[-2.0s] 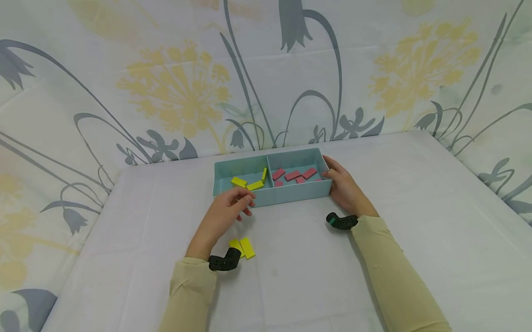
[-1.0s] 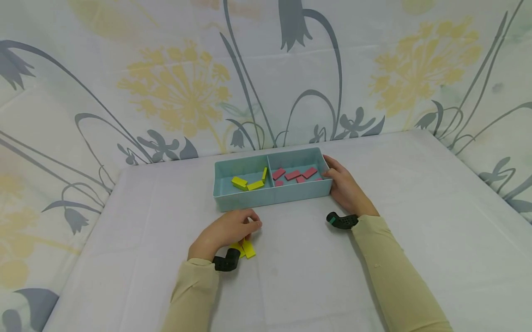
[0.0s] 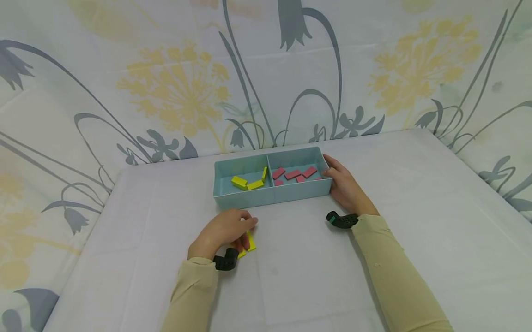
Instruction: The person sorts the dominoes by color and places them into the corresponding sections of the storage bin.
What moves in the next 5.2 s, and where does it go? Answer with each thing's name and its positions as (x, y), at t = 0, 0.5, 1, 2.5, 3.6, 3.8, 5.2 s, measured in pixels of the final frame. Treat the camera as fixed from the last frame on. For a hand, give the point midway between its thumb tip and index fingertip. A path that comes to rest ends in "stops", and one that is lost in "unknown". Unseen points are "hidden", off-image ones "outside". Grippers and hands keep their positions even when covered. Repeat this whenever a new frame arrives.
yellow domino: (251, 242) (252, 237) (252, 238) (255, 208) (230, 184) (228, 183) (231, 190)
left hand: (258, 225) (260, 225) (255, 227) (257, 207) (233, 186) stops

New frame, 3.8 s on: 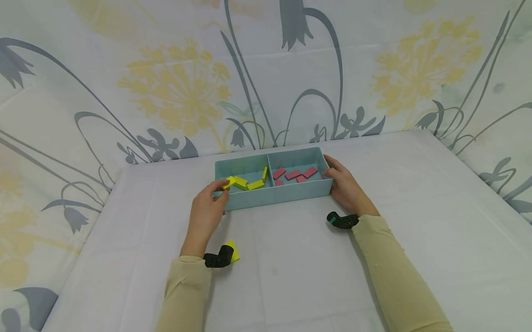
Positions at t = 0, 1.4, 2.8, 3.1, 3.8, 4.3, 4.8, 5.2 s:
left hand: (232, 186) (234, 184) (243, 221) (234, 225) (235, 232) stops

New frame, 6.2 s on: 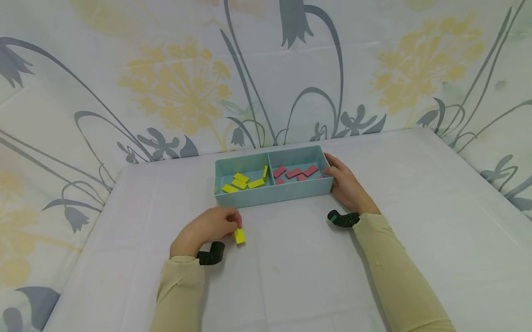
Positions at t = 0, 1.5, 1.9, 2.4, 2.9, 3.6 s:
yellow domino: (239, 236) (246, 175) (250, 172) (254, 170) (255, 171) (258, 173)
left hand: (239, 226) (242, 175) (249, 172) (255, 169) (256, 170) (258, 173)

